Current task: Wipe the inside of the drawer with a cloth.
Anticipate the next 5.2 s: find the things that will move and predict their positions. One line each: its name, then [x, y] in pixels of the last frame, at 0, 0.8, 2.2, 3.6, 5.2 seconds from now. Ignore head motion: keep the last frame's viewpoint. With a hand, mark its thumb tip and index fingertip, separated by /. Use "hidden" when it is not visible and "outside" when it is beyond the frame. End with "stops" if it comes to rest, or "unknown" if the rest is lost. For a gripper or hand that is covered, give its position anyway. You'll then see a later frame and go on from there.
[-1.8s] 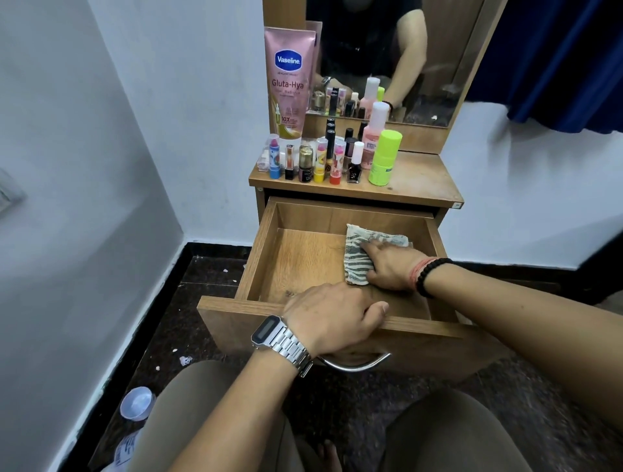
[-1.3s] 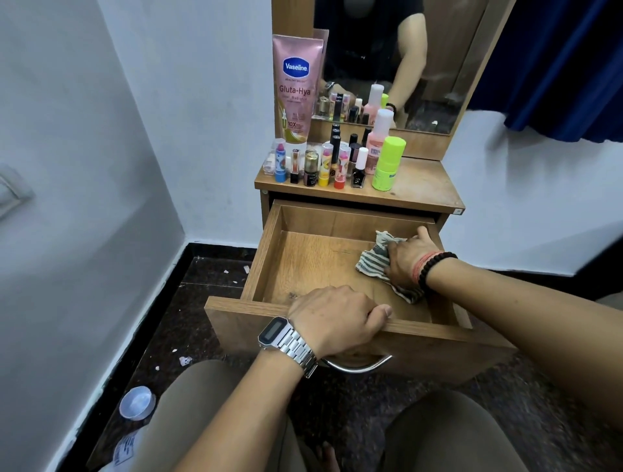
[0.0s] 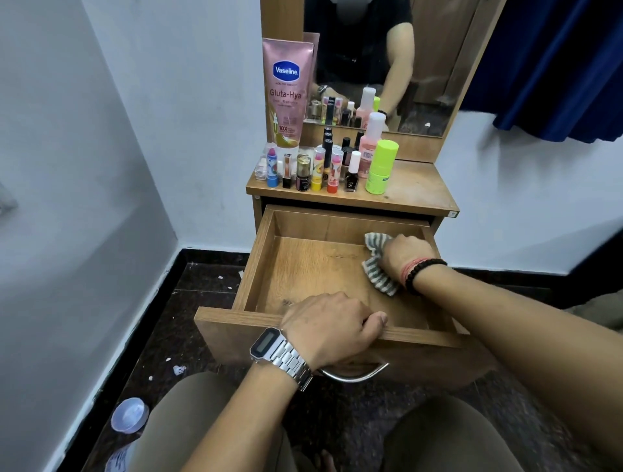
green and white checked cloth: [380, 263] [284, 232] [276, 242] [300, 269] [311, 279]
left hand: [389, 309]/[360, 328] [388, 307]/[363, 322] [396, 316]/[368, 321] [413, 327]/[377, 329] [410, 328]/[373, 339]
right hand: [388, 248]/[394, 250] [285, 226]/[289, 233] [274, 253]/[279, 246] [303, 292]/[296, 269] [345, 293]/[325, 264]

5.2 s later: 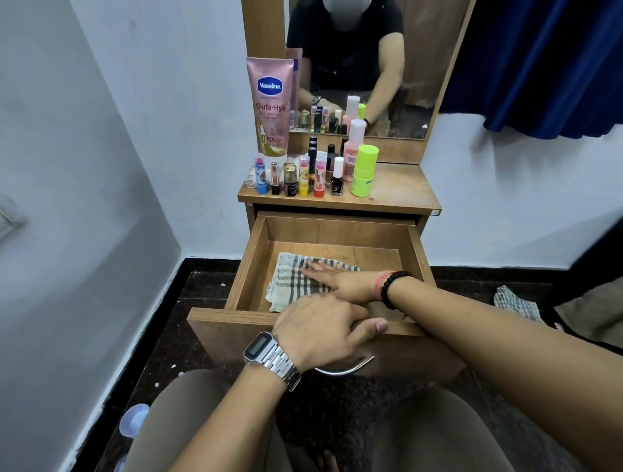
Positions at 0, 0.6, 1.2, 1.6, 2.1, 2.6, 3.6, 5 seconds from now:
green and white checked cloth: [302, 279] [318, 281] [370, 281] [378, 279] [371, 276] [378, 271] [393, 302] [410, 293]
left hand: [388, 319]/[356, 332] [369, 292]/[349, 284] [376, 249]/[376, 263] [374, 295]/[384, 265] [383, 293]/[387, 258] [391, 279]/[392, 256] [408, 298]/[414, 301] [426, 289]/[423, 293]
right hand: [333, 291]/[315, 265] [374, 328]/[373, 312] [377, 348]/[375, 304] [376, 352]/[374, 303] [376, 356]/[374, 302] [378, 364]/[374, 304] [414, 333]/[416, 294] [435, 292]/[447, 270]

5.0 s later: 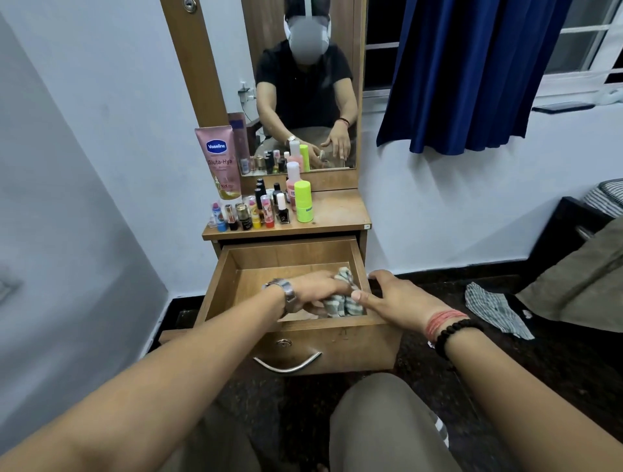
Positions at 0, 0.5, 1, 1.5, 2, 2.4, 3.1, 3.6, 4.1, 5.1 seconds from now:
green and white checked cloth: [342, 296] [267, 309] [240, 293] [242, 311] [250, 266] [247, 284] [220, 306] [255, 297] [267, 288] [308, 293]
left hand: [353, 290]/[352, 295] [234, 313]/[232, 316] [249, 287]/[257, 275] [216, 314]/[230, 321] [240, 284]/[239, 274] [237, 304]/[227, 298] [237, 290]/[229, 293] [243, 306]/[254, 300] [264, 304]/[254, 298] [274, 285]/[282, 263]
right hand: [350, 291]/[368, 273] [342, 301]/[356, 281] [334, 322]/[346, 303] [333, 328]/[344, 309] [333, 331]/[344, 310] [336, 330]/[345, 311] [334, 332]/[346, 310] [333, 334]/[345, 311] [333, 335]/[346, 310] [318, 266]/[305, 265]

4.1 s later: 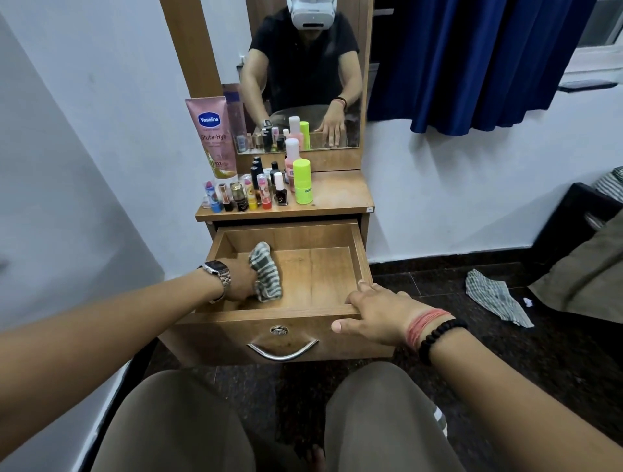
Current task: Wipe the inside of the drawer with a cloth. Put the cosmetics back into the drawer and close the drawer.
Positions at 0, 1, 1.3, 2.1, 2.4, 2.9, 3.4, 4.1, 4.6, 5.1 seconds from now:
green and white checked cloth: [264, 272] [305, 279] [281, 319] [277, 300] [274, 299] [295, 280] [408, 199] [343, 178] stops
left hand: [259, 289]/[250, 282] [268, 270]/[277, 246] [255, 301]/[247, 261] [245, 283]/[243, 258] [236, 274]/[245, 279] [280, 256]/[279, 231] [288, 253]/[299, 239] [288, 263]/[301, 256] [293, 271]/[305, 267] [191, 134]/[183, 115]
right hand: [331, 323]/[345, 297] [317, 249]/[302, 249] [299, 291]/[283, 281] [313, 272]/[303, 255] [321, 261]/[313, 265] [311, 283]/[296, 274] [417, 187]/[409, 178] [330, 185]/[336, 175] [330, 181]/[337, 171] [327, 188]/[337, 162]

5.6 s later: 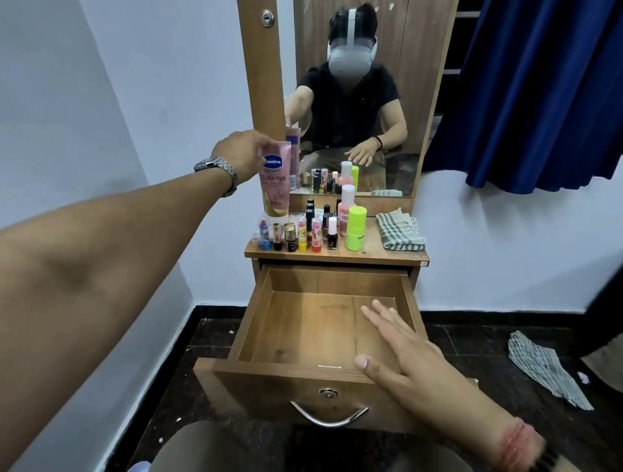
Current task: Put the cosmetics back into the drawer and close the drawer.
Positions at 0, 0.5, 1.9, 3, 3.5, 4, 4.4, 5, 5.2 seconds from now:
pink Vaseline lotion tube: [275, 178] [267, 179] [311, 345] [285, 358] [284, 357] [282, 356] [282, 354] [282, 356] [298, 358]
clear plastic box of cosmetics: [263, 231] [263, 231] [263, 231] [263, 231] [277, 224] [276, 225] [265, 225] [213, 224] [190, 231]
left hand: [263, 151]/[275, 140] [259, 142]/[258, 141] [282, 330]/[282, 310] [270, 211]/[261, 206] [270, 220]/[267, 216] [265, 219]/[261, 220] [249, 215]/[250, 218] [188, 212]/[192, 212] [169, 215]/[176, 215]
right hand: [354, 354]/[359, 298] [351, 363]/[350, 313] [338, 338]/[336, 314] [292, 353]/[284, 354] [290, 353]/[282, 345] [291, 354]/[282, 344] [290, 355]/[283, 344] [289, 358]/[282, 347] [292, 344]/[285, 328]

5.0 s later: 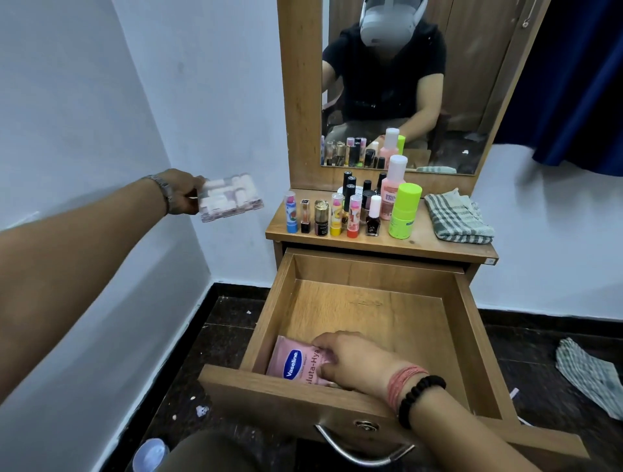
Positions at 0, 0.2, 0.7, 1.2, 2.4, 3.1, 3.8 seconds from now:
pink Vaseline lotion tube: [308, 366] [329, 369] stops
clear plastic box of cosmetics: [230, 197] [201, 204] [313, 305] [336, 308] [316, 311] [321, 309] [321, 309]
left hand: [203, 182]/[208, 182] [180, 184]/[188, 184] [295, 238]/[302, 245] [294, 290]/[299, 287] [303, 332]/[312, 327] [304, 321]/[313, 321] [341, 139]/[352, 133]
right hand: [315, 365]/[306, 349] [320, 349]/[311, 327] [337, 304]/[321, 304] [358, 317]/[348, 313] [334, 331]/[343, 318] [408, 397]/[405, 341] [420, 471]/[402, 368]

